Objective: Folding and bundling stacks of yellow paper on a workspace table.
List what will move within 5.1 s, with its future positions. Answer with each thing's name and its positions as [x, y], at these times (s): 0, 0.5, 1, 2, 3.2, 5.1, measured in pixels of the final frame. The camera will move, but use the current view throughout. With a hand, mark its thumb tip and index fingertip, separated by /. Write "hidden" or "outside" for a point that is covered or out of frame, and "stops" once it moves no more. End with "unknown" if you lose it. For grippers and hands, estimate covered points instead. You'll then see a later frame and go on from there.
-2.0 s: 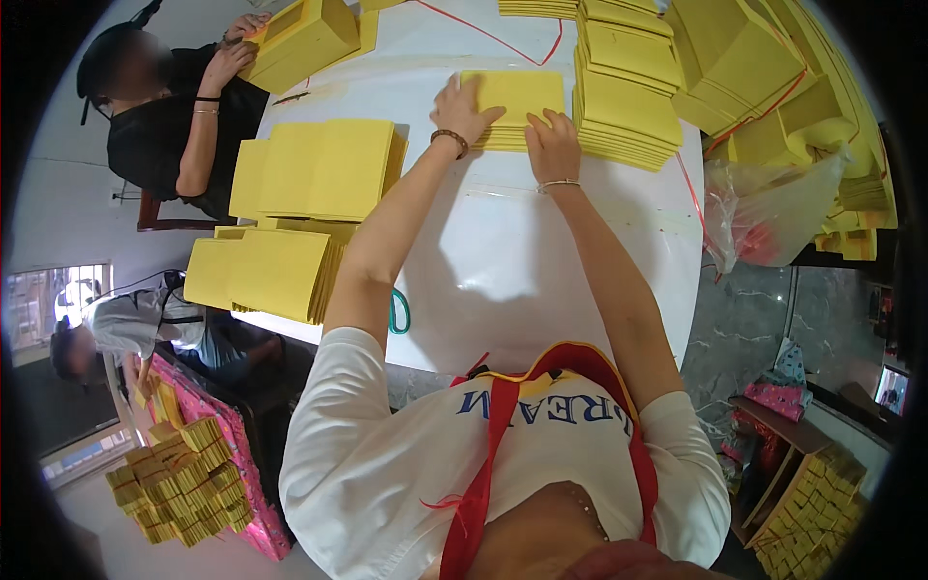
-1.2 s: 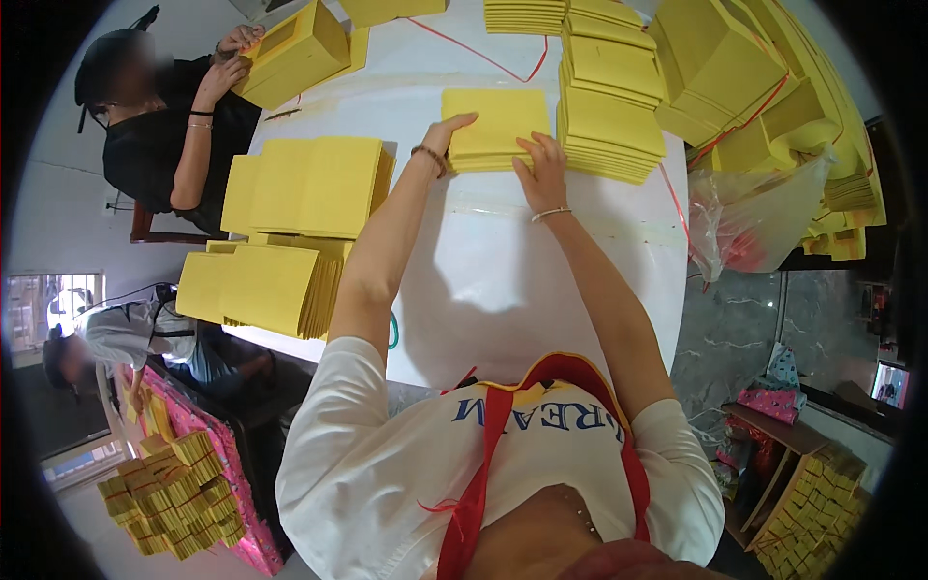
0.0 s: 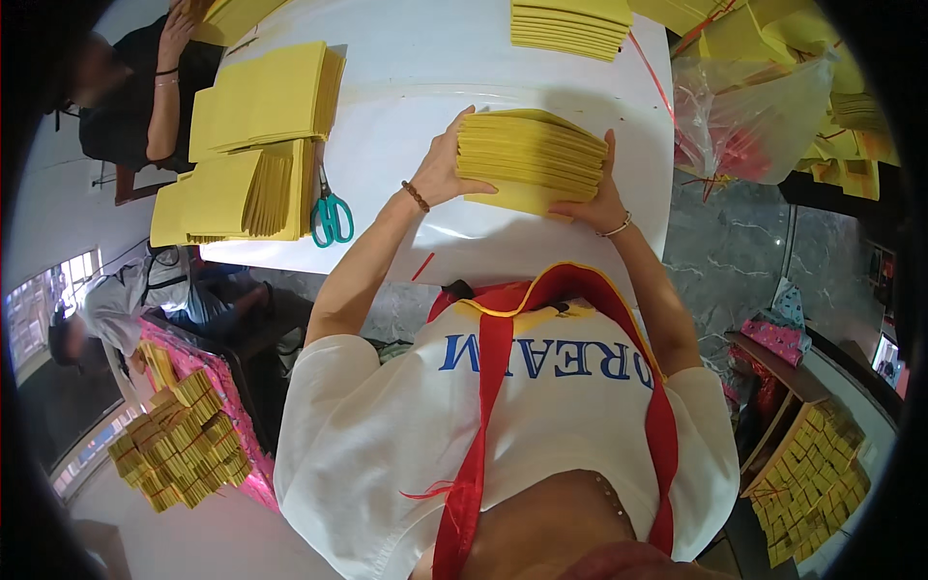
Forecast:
stack of folded yellow paper: [531, 159] [541, 134] [540, 140] [556, 148] [566, 148] [540, 136]
left hand: [499, 196]/[473, 110] [476, 182]/[451, 103] [524, 192]/[463, 96] [534, 212]/[498, 130] [538, 191]/[567, 85] [483, 165]/[470, 103]
right hand: [549, 209]/[601, 130] [567, 178]/[569, 146] [563, 206]/[600, 102] [554, 192]/[561, 151] [541, 184]/[567, 130] [563, 170]/[573, 131]

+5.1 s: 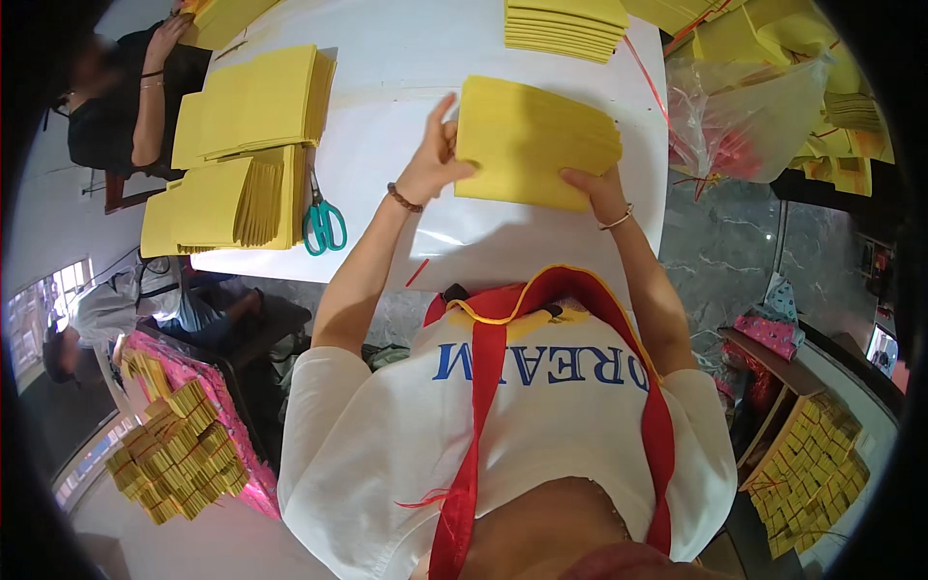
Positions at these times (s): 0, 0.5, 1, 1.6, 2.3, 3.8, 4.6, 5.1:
stack of folded yellow paper: [535, 142] [505, 111] [537, 143] [536, 137] [534, 143] [508, 130] [523, 145] [525, 149]
left hand: [478, 171]/[464, 109] [511, 163]/[474, 113] [524, 184]/[505, 116] [517, 200]/[496, 104] [519, 187]/[488, 97] [475, 145]/[475, 73] [487, 178]/[476, 110] [501, 183]/[481, 61]
right hand: [559, 176]/[568, 136] [554, 177]/[556, 125] [537, 194]/[544, 131] [533, 177]/[558, 122] [529, 180]/[549, 124] [589, 123]/[583, 94] [549, 185]/[571, 131] [556, 175]/[564, 112]

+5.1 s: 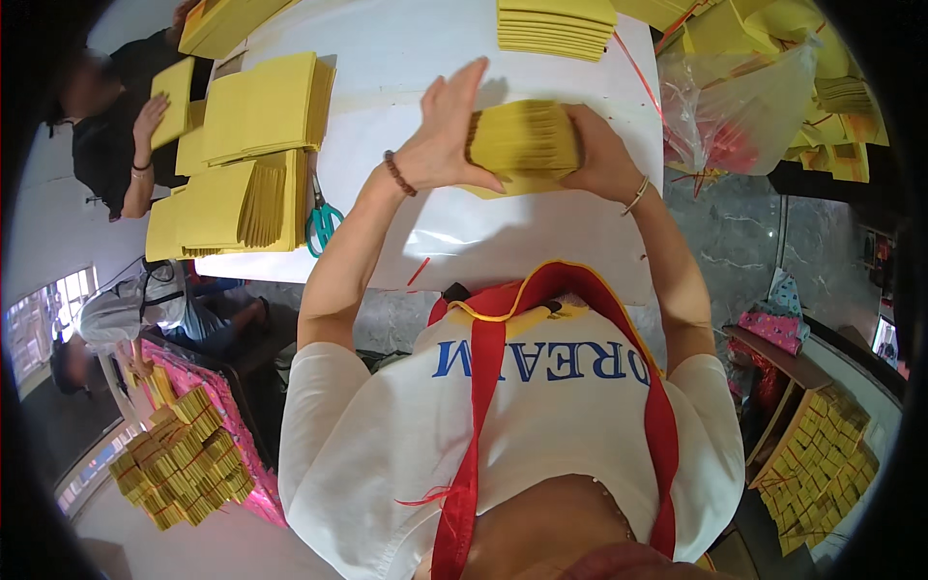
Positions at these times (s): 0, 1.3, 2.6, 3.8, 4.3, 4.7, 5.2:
stack of folded yellow paper: [522, 145] [530, 135] [538, 129] [531, 136] [525, 136] [523, 137] [525, 120]
left hand: [500, 179]/[477, 61] [487, 147]/[477, 98] [488, 90]/[481, 81] [496, 111]/[474, 96] [497, 110]/[465, 98] [502, 113]/[459, 101] [473, 112]/[439, 94]
right hand: [554, 171]/[559, 109] [545, 147]/[551, 115] [591, 139]/[560, 136] [570, 151]/[535, 140] [566, 150]/[530, 140] [563, 152]/[529, 143] [567, 144]/[544, 134]

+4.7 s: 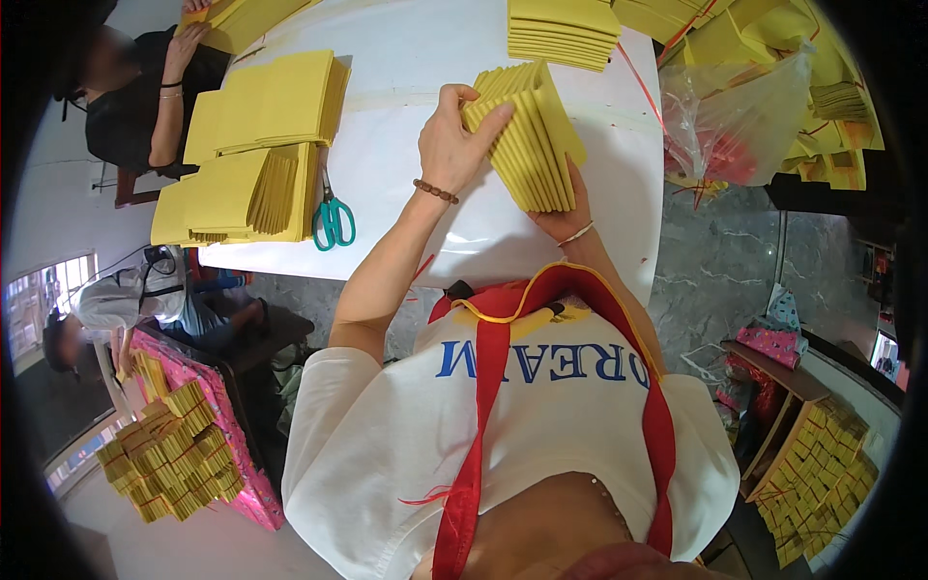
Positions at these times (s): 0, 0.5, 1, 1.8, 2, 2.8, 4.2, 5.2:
stack of folded yellow paper: [529, 136] [531, 120] [498, 86] [405, 23] outside outside outside outside
tall stack of yellow sheets with foil squares: [658, 17] [658, 17] [658, 17] [658, 17] [658, 17] [658, 17] [658, 17] outside
left hand: [510, 112]/[470, 100] [482, 111]/[450, 94] [442, 98]/[410, 91] [376, 39]/[373, 38] outside/[381, 2] outside outside outside
right hand: [567, 155]/[534, 145] [570, 148]/[548, 138] [526, 110]/[536, 94] [533, 136]/[552, 98] [580, 177]/[600, 145] [585, 184]/[599, 156] [575, 173]/[592, 145] [706, 26]/[681, 23]

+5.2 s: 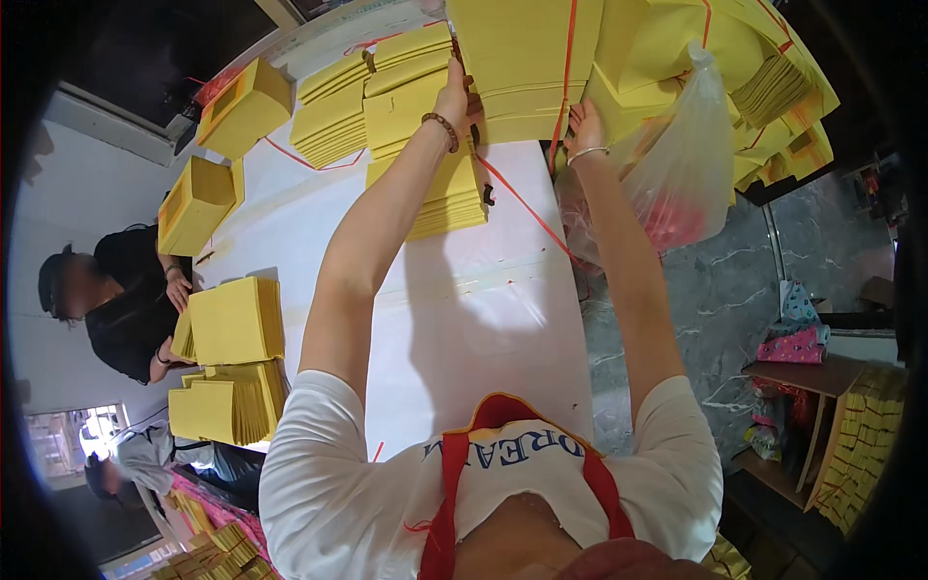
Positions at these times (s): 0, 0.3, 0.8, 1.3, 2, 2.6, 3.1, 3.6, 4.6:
tall stack of yellow sheets with foil squares: [522, 55] [508, 48] [518, 28] [496, 24] [507, 25] [418, 83] [373, 347] [411, 360] [409, 401]
red plastic string: [567, 75] [547, 70] [542, 51] [515, 48] [505, 58] [603, 268] [556, 363] [562, 371] [587, 392]
left hand: [452, 59]/[473, 79] [444, 55]/[472, 79] [451, 52]/[461, 64] outside outside [223, 57]/[280, 22] [317, 436]/[302, 381] [367, 440]/[342, 380] [392, 447]/[360, 379]
right hand: [589, 91]/[567, 96] [592, 80]/[566, 87] [585, 77]/[563, 92] [584, 73]/[550, 78] [574, 70]/[548, 57] [560, 126]/[516, 111] [479, 373]/[474, 339] [509, 348]/[485, 345] [602, 390]/[607, 384]

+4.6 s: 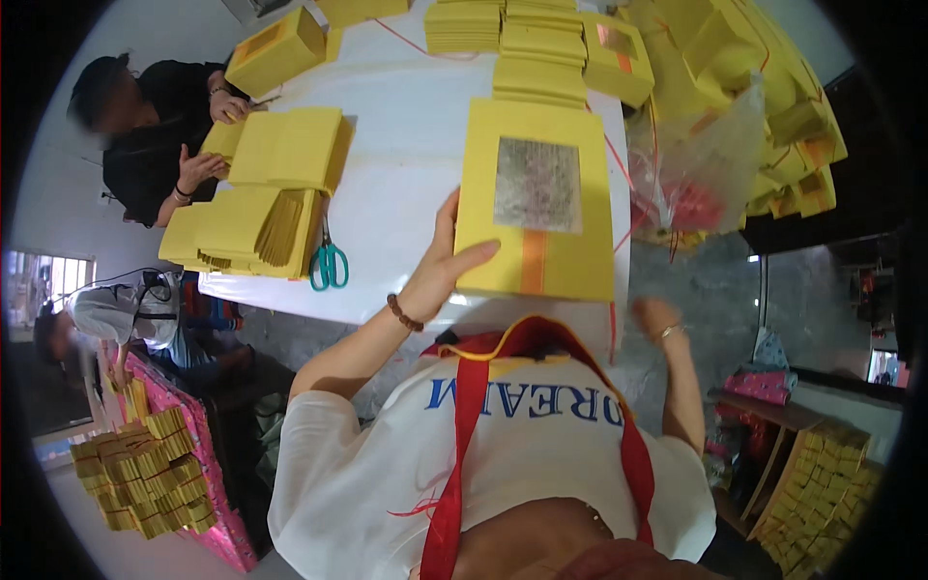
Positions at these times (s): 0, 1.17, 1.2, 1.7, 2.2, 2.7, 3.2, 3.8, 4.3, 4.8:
red plastic string: [615, 312] [604, 328] stops
left hand: [495, 248]/[465, 191] [498, 274]/[497, 263] [497, 273]/[496, 264] [489, 259]/[489, 255] [497, 287]/[507, 266] [495, 272]/[505, 258] [497, 295]/[519, 266] [495, 260]/[516, 256] [483, 237]/[509, 206] [470, 224]/[498, 206]
right hand: [631, 309]/[634, 308] [601, 238]/[578, 235] [601, 239]/[579, 235] [600, 269]/[581, 245] [592, 250]/[578, 236] [601, 254]/[581, 230] [596, 246]/[579, 226] [593, 256]/[582, 231] [607, 240]/[585, 222] [590, 251]/[594, 217]

